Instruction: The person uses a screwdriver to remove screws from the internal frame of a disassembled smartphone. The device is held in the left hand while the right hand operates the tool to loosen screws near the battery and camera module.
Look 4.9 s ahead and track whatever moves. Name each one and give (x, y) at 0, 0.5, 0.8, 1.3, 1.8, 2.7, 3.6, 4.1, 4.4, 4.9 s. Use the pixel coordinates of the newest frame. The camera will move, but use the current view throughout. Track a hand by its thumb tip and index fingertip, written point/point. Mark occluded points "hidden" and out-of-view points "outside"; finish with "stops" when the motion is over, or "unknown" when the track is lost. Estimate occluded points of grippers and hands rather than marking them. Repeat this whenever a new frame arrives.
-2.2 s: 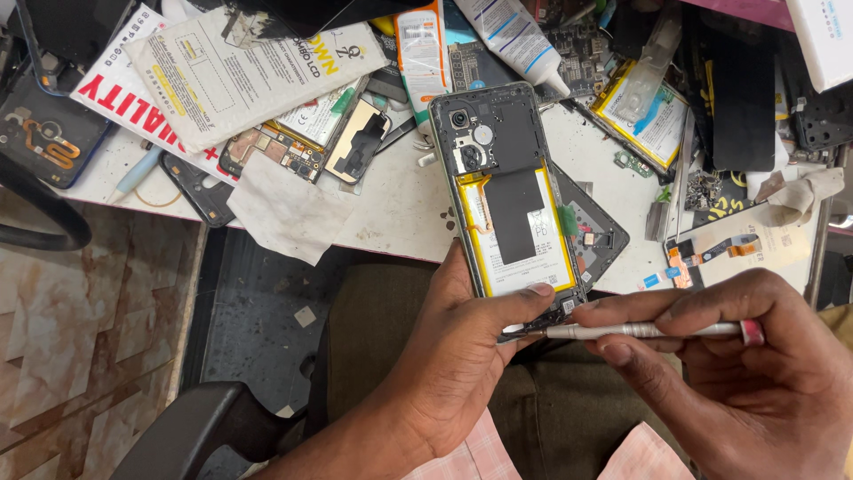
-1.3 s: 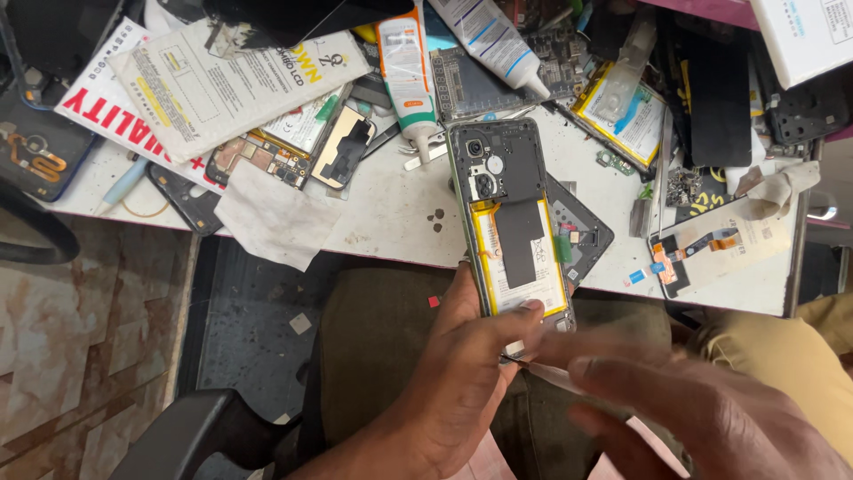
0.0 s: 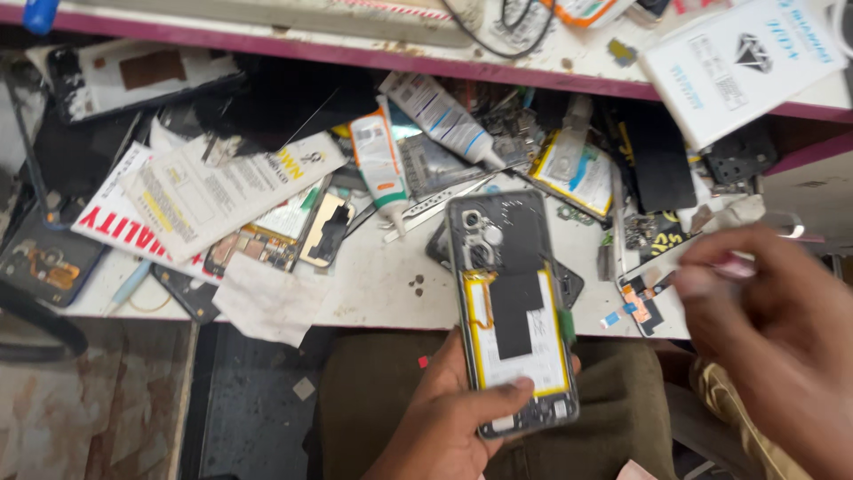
opened smartphone with exposed battery: (513, 313) (534, 377) (512, 405) (441, 345) (441, 351) (447, 348) (468, 360) (473, 362) (485, 371) (493, 378)
silver screwdriver with red cap: (730, 264) (636, 340) (617, 374) (628, 230) (589, 277) (600, 286) (620, 312) (650, 315) (606, 326) (577, 344)
left hand: (525, 390)/(527, 302) (516, 364)/(549, 335) (399, 314)/(524, 332) (350, 278)/(458, 286) (357, 273)/(453, 285) (372, 275)/(464, 287) (385, 280)/(494, 293) (390, 283)/(499, 296) (408, 293)/(510, 305) (421, 305)/(501, 303)
right hand: (672, 273)/(678, 257) (572, 362)/(582, 291) (570, 403)/(569, 330) (625, 229)/(640, 215) (563, 286)/(589, 264) (582, 298)/(611, 274) (611, 318)/(654, 293) (641, 309)/(689, 286) (557, 330)/(557, 303) (543, 342)/(542, 319)

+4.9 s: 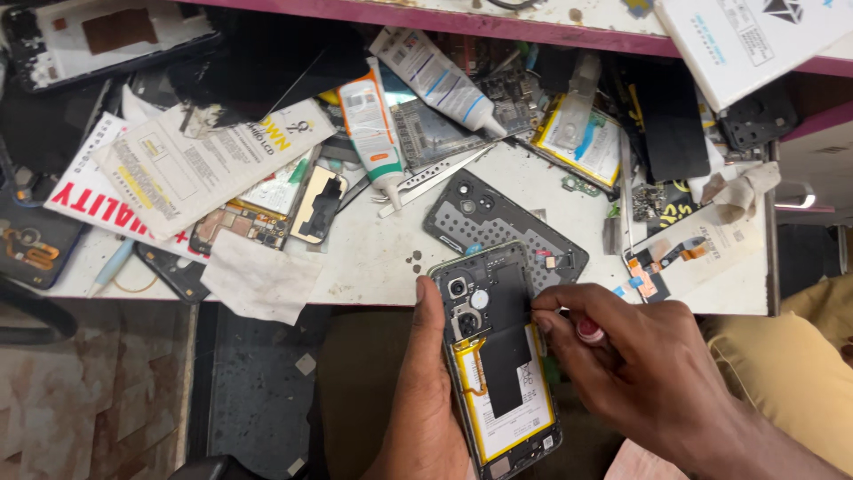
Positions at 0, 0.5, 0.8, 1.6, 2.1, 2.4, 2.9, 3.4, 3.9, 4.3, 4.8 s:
opened smartphone with exposed battery: (494, 363) (498, 360) (509, 365) (491, 360) (489, 358) (494, 366) (498, 372) (482, 369) (467, 358) (461, 343) (479, 339)
silver screwdriver with red cap: (584, 327) (598, 343) (628, 288) (633, 344) (624, 342) (624, 350) (626, 336) (610, 321) (577, 264) (581, 258) (603, 280)
left hand: (421, 286)/(505, 284) (438, 304)/(514, 303) (446, 288)/(541, 314) (402, 274)/(516, 294) (413, 276)/(520, 293) (428, 286)/(522, 306) (434, 293)/(523, 315) (416, 289)/(507, 306) (394, 277)/(487, 290) (389, 267)/(478, 280) (402, 258)/(505, 281)
right hand: (548, 324)/(547, 300) (550, 338)/(542, 308) (564, 327)/(591, 308) (641, 339)/(701, 333) (606, 342)/(673, 321) (585, 364)/(616, 307) (590, 353)/(614, 286) (593, 329)/(622, 312) (567, 282)/(588, 268) (578, 266)/(604, 252) (602, 285)/(635, 267)

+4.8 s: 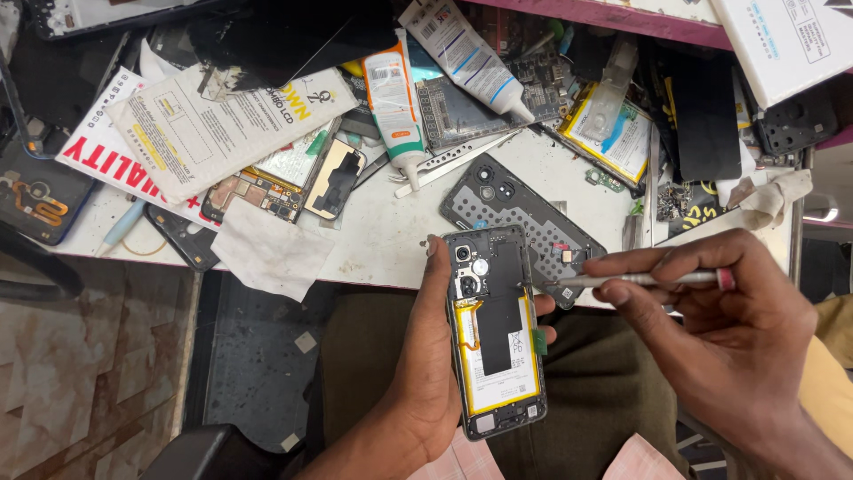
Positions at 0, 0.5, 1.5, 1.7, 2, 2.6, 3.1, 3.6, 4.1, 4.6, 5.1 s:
opened smartphone with exposed battery: (494, 331) (502, 340) (514, 357) (514, 360) (514, 363) (499, 354) (491, 350) (492, 349) (512, 353) (524, 361) (527, 363)
silver screwdriver with red cap: (629, 280) (609, 294) (606, 323) (610, 320) (615, 328) (645, 266) (611, 256) (623, 260) (619, 328) (610, 332) (614, 337)
left hand: (422, 243)/(524, 274) (436, 250)/(539, 281) (464, 270)/(544, 306) (465, 274)/(544, 309) (462, 279)/(544, 313) (442, 269)/(518, 296) (428, 255)/(507, 283) (429, 258)/(510, 285) (446, 265)/(540, 289) (467, 274)/(552, 299) (465, 275)/(547, 292)
right hand: (628, 285)/(666, 269) (608, 299)/(642, 281) (584, 355)/(599, 304) (582, 355)/(597, 294) (581, 353)/(597, 295) (625, 281)/(656, 265) (599, 271)/(621, 255) (615, 272)/(646, 254) (612, 338)/(652, 322) (604, 348)/(632, 328) (607, 353)/(638, 331)

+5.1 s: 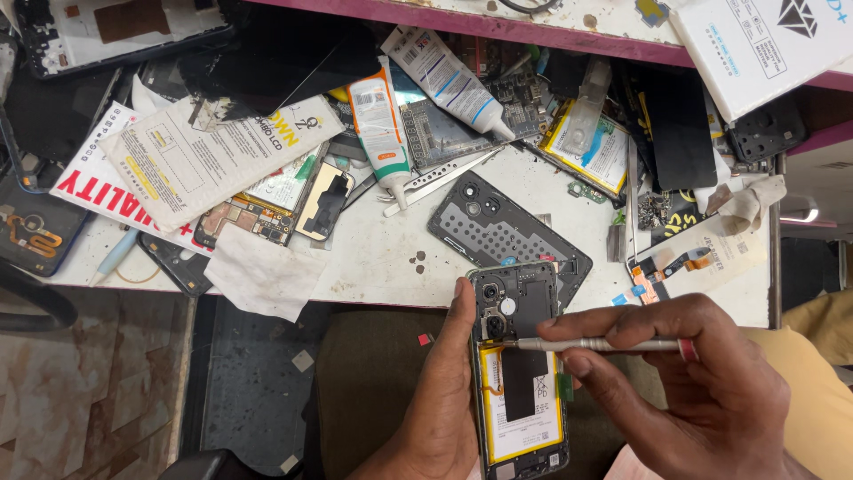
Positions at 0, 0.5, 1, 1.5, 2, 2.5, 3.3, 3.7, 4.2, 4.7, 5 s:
opened smartphone with exposed battery: (517, 373) (520, 374) (520, 375) (520, 381) (521, 385) (520, 386) (496, 369) (492, 363) (489, 355) stops
silver screwdriver with red cap: (597, 344) (599, 338) (593, 339) (583, 379) (591, 367) (597, 362) (582, 240) (585, 239) (584, 234) (604, 241) (612, 267)
left hand: (453, 289)/(535, 302) (453, 287)/(549, 317) (455, 291)/(549, 321) (468, 298)/(550, 321) (477, 304)/(554, 311) (473, 300)/(548, 308) (432, 288)/(509, 306) (428, 282)/(511, 299) (422, 274)/(510, 289) (418, 273)/(506, 291) (415, 268)/(515, 291)
right hand: (591, 361)/(619, 338) (595, 355)/(622, 328) (590, 354)/(617, 328) (566, 398)/(600, 365) (579, 408)/(594, 346) (569, 401)/(588, 338) (586, 248)/(603, 243) (585, 248)/(606, 239) (584, 240)/(603, 234) (600, 246)/(629, 230) (615, 273)/(645, 253)

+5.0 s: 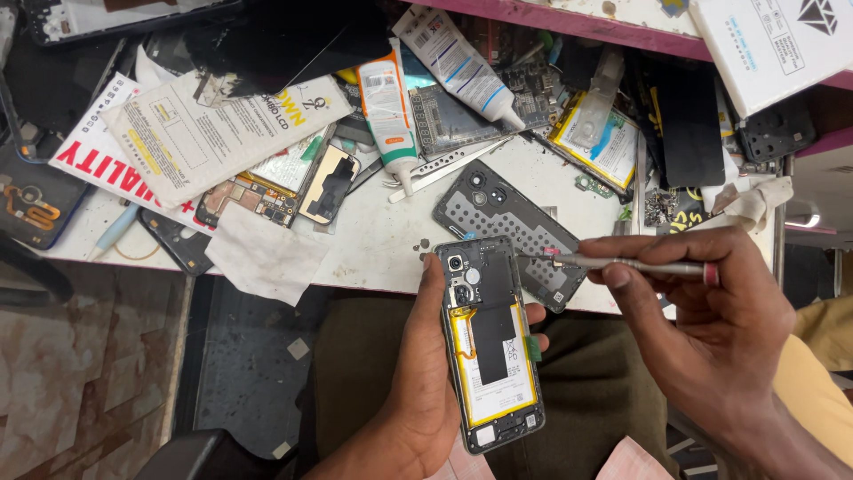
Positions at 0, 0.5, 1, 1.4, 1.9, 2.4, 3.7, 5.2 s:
opened smartphone with exposed battery: (489, 344) (491, 348) (491, 350) (492, 349) (479, 358) stops
silver screwdriver with red cap: (618, 264) (616, 269) (613, 269) (617, 273) (632, 336) (642, 335) (640, 331) (630, 344)
left hand: (419, 257)/(518, 285) (416, 260)/(523, 291) (417, 262)/(524, 290) (441, 259)/(527, 303) (526, 310)/(516, 325) (522, 306)/(520, 318) stops
right hand: (621, 269)/(653, 251) (618, 275)/(650, 254) (616, 275)/(646, 254) (614, 275)/(650, 253) (607, 326)/(666, 319) (623, 334)/(651, 339) (616, 336)/(623, 330) (608, 355)/(617, 359)

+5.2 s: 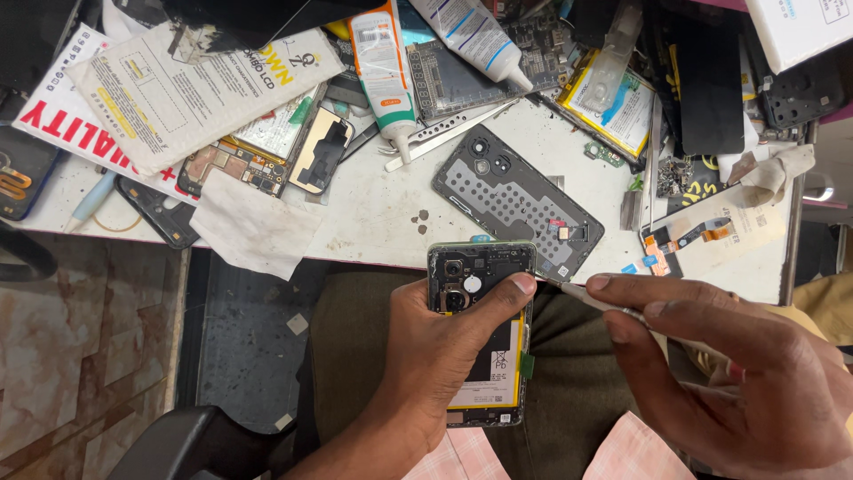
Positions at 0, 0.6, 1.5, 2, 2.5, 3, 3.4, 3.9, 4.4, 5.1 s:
opened smartphone with exposed battery: (480, 336) (487, 343) (491, 355) (477, 344) (474, 336) (495, 338) (497, 341) stops
silver screwdriver with red cap: (645, 320) (632, 288) (633, 284) (604, 240) (607, 227) (624, 272) stops
left hand: (527, 281)/(526, 292) (526, 308)/(520, 315) (523, 316)/(521, 313) (508, 294)/(503, 295) (501, 289)/(497, 290) (526, 299)/(523, 299) (532, 305)/(529, 302) (521, 293)/(528, 300) stops
right hand: (621, 331)/(629, 336) (594, 305)/(638, 258) (588, 312)/(633, 247) (598, 252)/(622, 228) (597, 236)/(623, 217) (620, 280)/(658, 250) (612, 281)/(649, 252) (615, 273)/(655, 242) (619, 271)/(657, 240) (618, 280)/(652, 247)

